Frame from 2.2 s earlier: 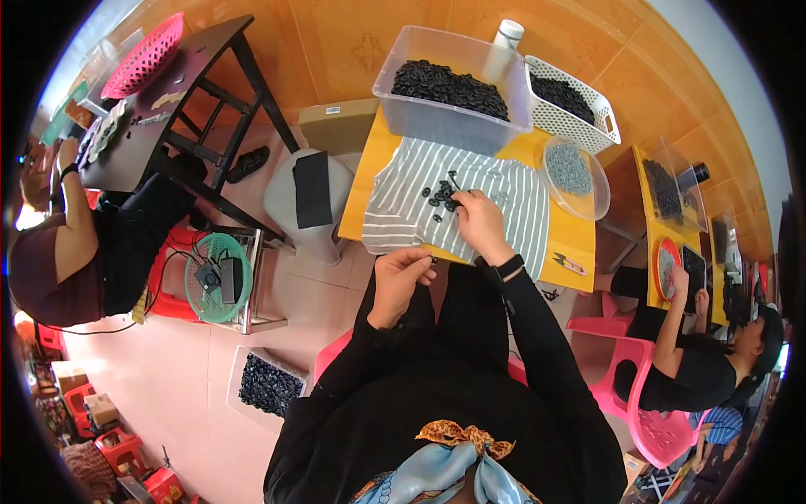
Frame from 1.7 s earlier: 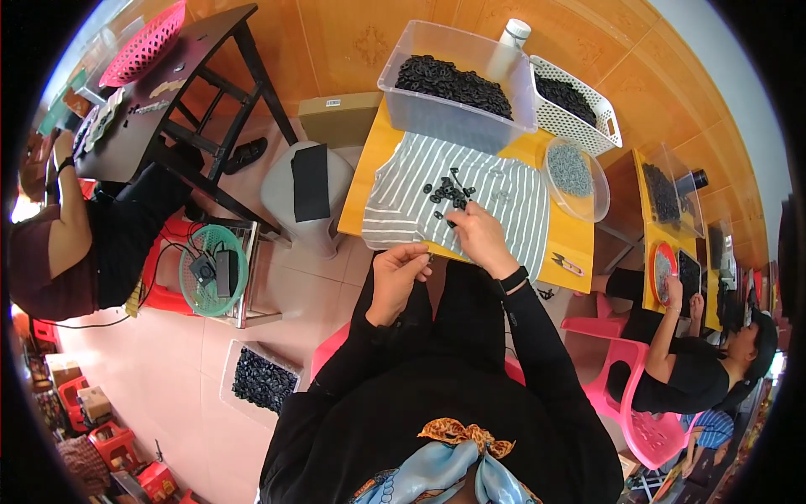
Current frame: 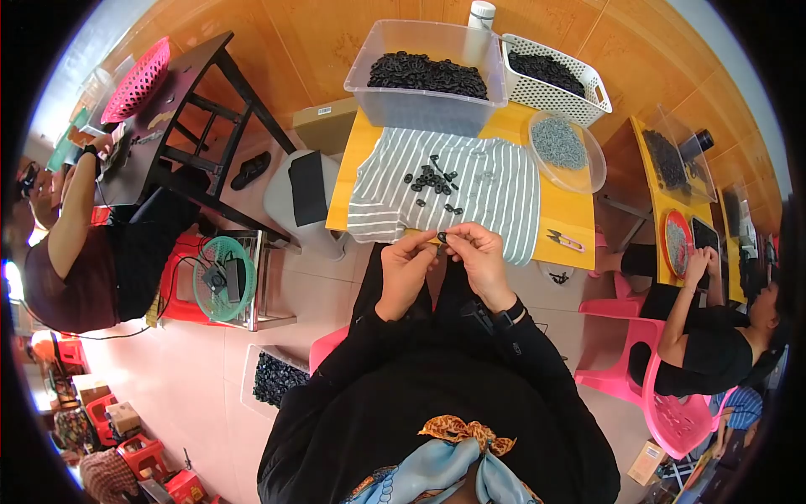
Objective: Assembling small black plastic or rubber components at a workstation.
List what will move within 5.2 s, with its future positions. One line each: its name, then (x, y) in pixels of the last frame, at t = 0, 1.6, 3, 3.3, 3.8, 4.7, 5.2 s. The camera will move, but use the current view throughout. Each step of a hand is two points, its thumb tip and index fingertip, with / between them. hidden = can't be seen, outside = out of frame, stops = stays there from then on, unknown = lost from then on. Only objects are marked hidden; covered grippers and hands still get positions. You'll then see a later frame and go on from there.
small black plastic base piece: hidden hidden hidden (452, 175) (461, 189) (447, 247) (443, 239)
left hand: (433, 248)/(436, 232) (439, 254)/(443, 238) (431, 260)/(434, 251) (428, 265)/(433, 255) (430, 268)/(433, 259) (441, 251)/(445, 252) (439, 237)/(440, 232)
right hand: (452, 235)/(447, 232) (451, 256)/(448, 240) (473, 187)/(469, 182) (464, 187)/(460, 183) (471, 192)/(469, 190) (454, 248)/(451, 249) (491, 211)/(490, 211)

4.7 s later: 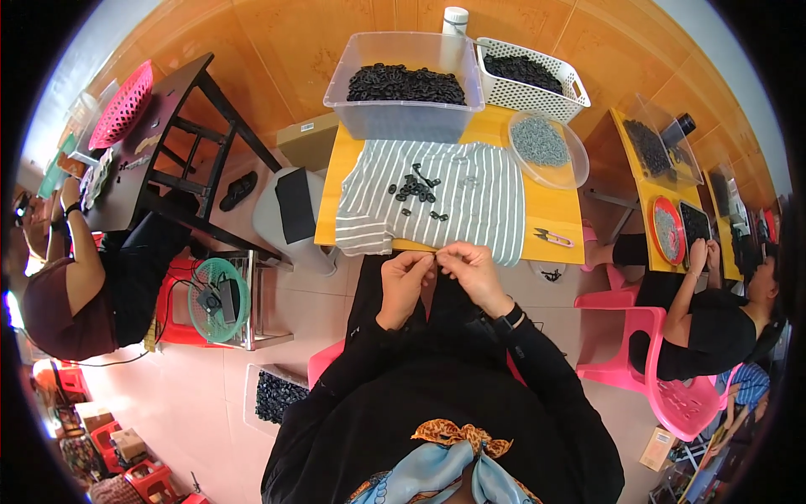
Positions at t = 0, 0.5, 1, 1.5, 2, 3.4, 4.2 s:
small black plastic base piece: (436, 255) (431, 246) (427, 239) (433, 245) (442, 254) (425, 253) (421, 254)
left hand: (430, 259)/(434, 259) (427, 245)/(428, 240) (424, 243)/(426, 235) (431, 247)/(429, 243) (437, 257)/(438, 253) (423, 257)/(427, 247) (417, 258)/(421, 249)
right hand: (443, 255)/(439, 255) (477, 216)/(476, 215) (477, 216)/(478, 218) (463, 236)/(460, 233) (451, 252)/(446, 248) (456, 225)/(452, 221) (440, 197)/(437, 194)

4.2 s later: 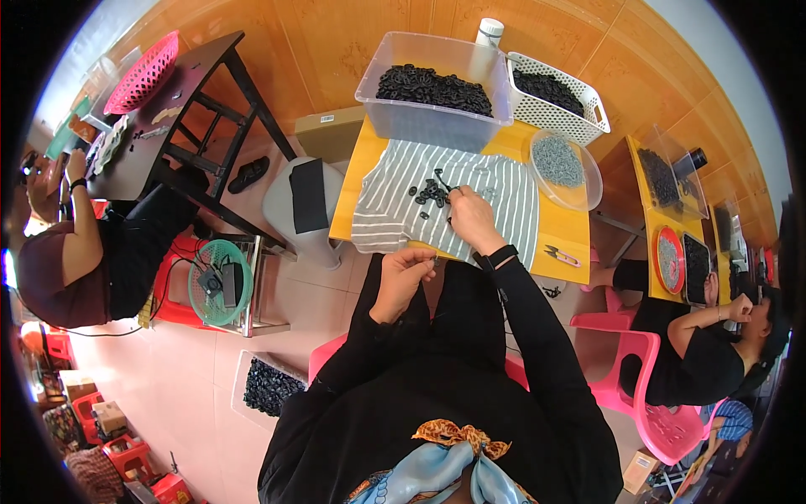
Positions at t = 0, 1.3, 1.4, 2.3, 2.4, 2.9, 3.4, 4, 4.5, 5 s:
small black plastic base piece: (435, 258) (443, 261) (449, 262) (458, 261) (459, 260) (464, 263) hidden hidden hidden hidden
small black oval cap: hidden hidden hidden hidden hidden hidden hidden hidden (443, 210) (465, 249)
left hand: (430, 262)/(435, 253) (440, 263)/(444, 253) (445, 263)/(449, 251) (454, 264)/(458, 248) (455, 265)/(459, 248) (460, 269)/(465, 255) (445, 273)/(446, 254) (426, 268)/(430, 258) (421, 267)/(424, 257) (458, 252)/(461, 242)
right hand: (456, 204)/(454, 201) (477, 249)/(476, 244) (476, 249)/(475, 245) (464, 265)/(462, 255) (465, 267)/(463, 254) (472, 269)/(470, 259) (507, 229)/(505, 217) (449, 219)/(444, 214) (448, 213)/(444, 208) (467, 252)/(464, 248)

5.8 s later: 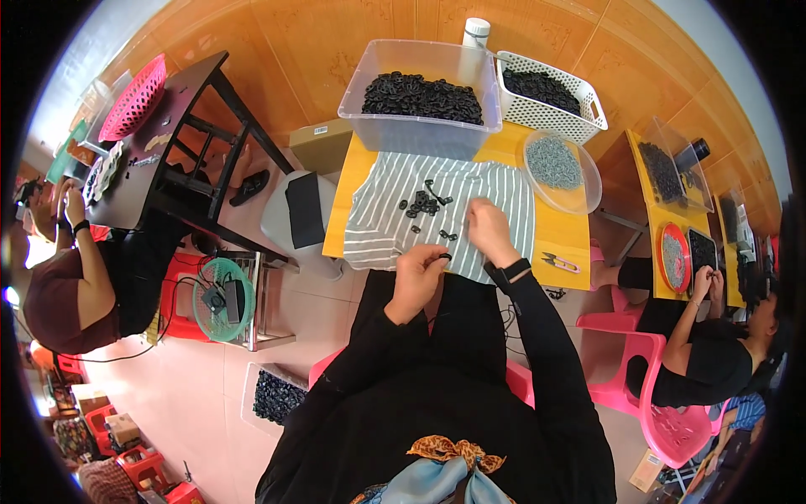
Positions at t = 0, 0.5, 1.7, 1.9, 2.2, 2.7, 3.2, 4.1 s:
small black plastic base piece: (416, 228) (417, 229) (468, 267) (470, 268) (470, 271) (467, 273) (424, 269) (431, 269)
left hand: (444, 259)/(445, 251) (410, 235)/(415, 226) (460, 267)/(467, 257) (462, 268)/(470, 257) (462, 271)/(470, 260) (460, 273)/(466, 261) (422, 270)/(425, 260) (427, 269)/(430, 261)
right hand: (474, 215)/(474, 213) (493, 258)/(488, 255) (478, 270)/(479, 260) (479, 272)/(480, 261) (480, 272)/(483, 262) (476, 272)/(476, 261) (459, 259)/(460, 249) (458, 257)/(459, 256)

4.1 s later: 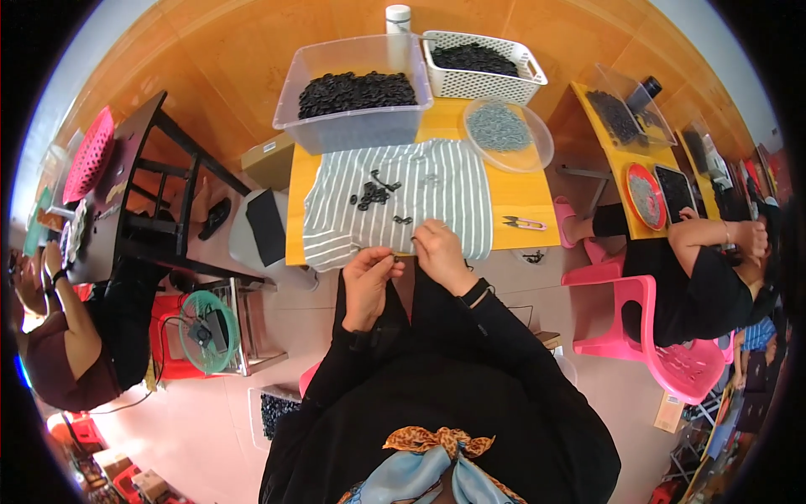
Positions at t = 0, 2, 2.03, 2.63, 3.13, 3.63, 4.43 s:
small black plastic base piece: (393, 256) (410, 254) (410, 254) (414, 253) (414, 252) (417, 257) hidden
left hand: (389, 257)/(391, 249) (404, 253)/(405, 239) (403, 252)/(403, 239) (408, 260)/(408, 242) (408, 257)/(409, 242) (415, 262)/(415, 247) (393, 264)/(395, 252)
right hand: (420, 240)/(421, 238) (418, 247)/(417, 245) (417, 248)/(416, 246) (422, 258)/(415, 242) (421, 260)/(413, 243) (425, 259)/(417, 245) (462, 102)/(457, 92)

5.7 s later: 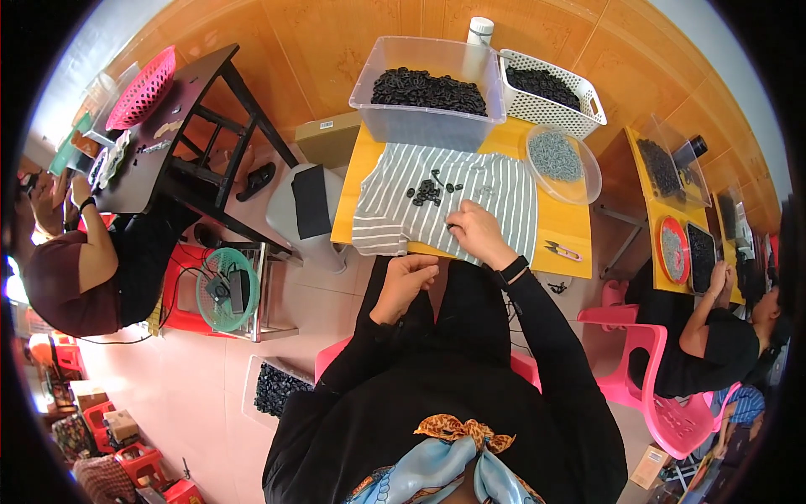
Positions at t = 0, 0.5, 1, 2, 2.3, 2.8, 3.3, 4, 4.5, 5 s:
small black plastic base piece: (450, 227) (449, 243) (448, 253) (459, 252) (459, 254) (455, 255) (424, 250) (440, 245) (460, 251) (452, 259)
small black oval cap: hidden hidden hidden hidden hidden hidden (450, 185) hidden hidden (483, 230)
left hand: (435, 268)/(438, 261) (440, 256)/(442, 248) (444, 256)/(449, 246) (455, 257)/(462, 244) (456, 259)/(464, 245) (452, 259)/(459, 246) (423, 255)/(427, 243) (440, 250)/(445, 239) (460, 256)/(464, 246) (449, 260)/(454, 250)
right hand: (458, 228)/(454, 226) (455, 243)/(452, 240) (483, 211)/(481, 211) (469, 252)/(465, 246) (468, 252)/(465, 246) (467, 254)/(462, 245) (457, 187)/(453, 182) (488, 224)/(487, 220) (497, 236)/(491, 227) (496, 232)/(493, 222)

